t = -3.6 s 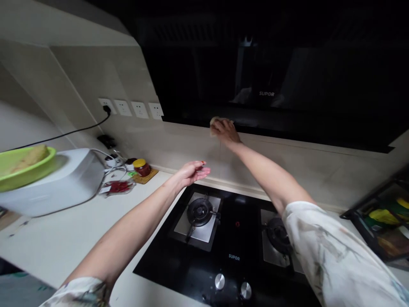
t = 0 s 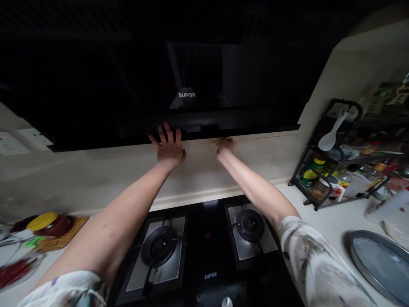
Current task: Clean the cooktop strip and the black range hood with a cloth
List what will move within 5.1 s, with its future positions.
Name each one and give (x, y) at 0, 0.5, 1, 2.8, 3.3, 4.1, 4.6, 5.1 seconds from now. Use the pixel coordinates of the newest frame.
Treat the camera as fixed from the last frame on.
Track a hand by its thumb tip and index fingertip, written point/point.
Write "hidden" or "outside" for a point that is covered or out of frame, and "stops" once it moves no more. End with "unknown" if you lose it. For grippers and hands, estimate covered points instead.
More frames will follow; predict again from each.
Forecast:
beige cleaning cloth: hidden (259, 140) (226, 145) hidden (108, 147) (197, 121) (68, 128) (167, 117)

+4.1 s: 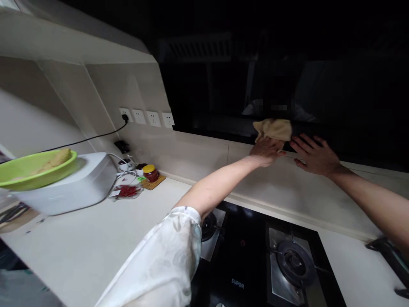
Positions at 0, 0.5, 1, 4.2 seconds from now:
beige cleaning cloth: (273, 130) (186, 116) (246, 121) hidden
left hand: (280, 150)/(285, 142) (203, 121)/(201, 118) (270, 123)/(266, 122) unknown
right hand: (295, 158)/(289, 143) (294, 158)/(288, 143) (292, 158)/(285, 143) (371, 143)/(373, 148)

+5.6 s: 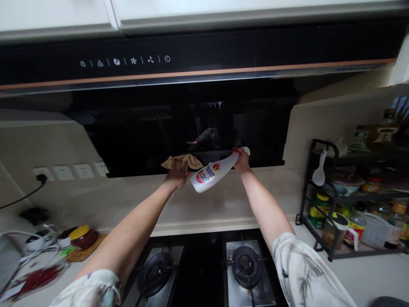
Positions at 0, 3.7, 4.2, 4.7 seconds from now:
beige cleaning cloth: (181, 162) hidden hidden (173, 164)
white spray bottle with red trigger: (215, 171) (135, 186) (172, 179) (204, 173)
right hand: (234, 148)/(235, 149) (154, 152)/(157, 155) (192, 150)/(195, 152) (225, 148)/(227, 150)

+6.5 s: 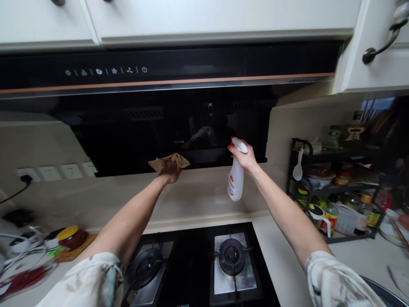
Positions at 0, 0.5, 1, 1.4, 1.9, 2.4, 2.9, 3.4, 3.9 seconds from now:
beige cleaning cloth: hidden (170, 162) (171, 163) (170, 162) (171, 163) (171, 163) (171, 163) (172, 163) (155, 166)
white spray bottle with red trigger: (236, 174) (221, 181) (214, 168) (214, 170) (221, 165) (229, 158) (234, 159) (192, 177) (162, 171)
right hand: (228, 147)/(232, 140) (226, 141)/(228, 142) (222, 134)/(225, 131) (223, 136)/(226, 132) (231, 132)/(235, 129) (239, 125)/(244, 123) (242, 121)/(247, 122) (182, 142)/(190, 136) (136, 135)/(148, 131)

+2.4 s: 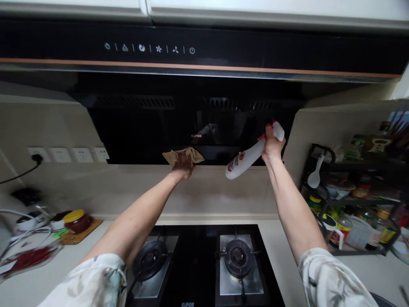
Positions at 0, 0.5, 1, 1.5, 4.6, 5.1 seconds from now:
beige cleaning cloth: (183, 156) (183, 156) (184, 157) (167, 158) hidden (188, 157)
white spray bottle with red trigger: (248, 158) (254, 159) (213, 174) (182, 164) (300, 227) (299, 225)
left hand: (194, 164)/(189, 156) (195, 164)/(190, 156) (195, 166)/(191, 156) (180, 167)/(178, 156) unknown
right hand: (266, 124)/(268, 122) (269, 120)/(272, 121) (207, 136)/(212, 131) (160, 124)/(169, 121) (297, 206)/(296, 201) (297, 209)/(303, 204)

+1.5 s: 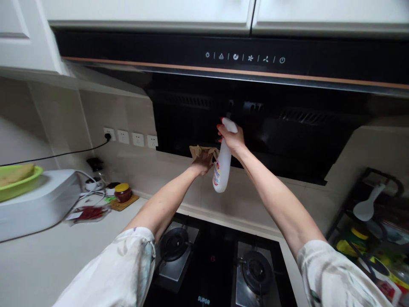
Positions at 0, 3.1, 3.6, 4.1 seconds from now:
beige cleaning cloth: (203, 153) hidden (223, 157) (224, 159)
white spray bottle with red trigger: (223, 162) (333, 260) (331, 256) (337, 258)
right hand: (214, 122)/(219, 121) (334, 234)/(332, 229) (333, 238)/(340, 234) (312, 237)/(313, 225)

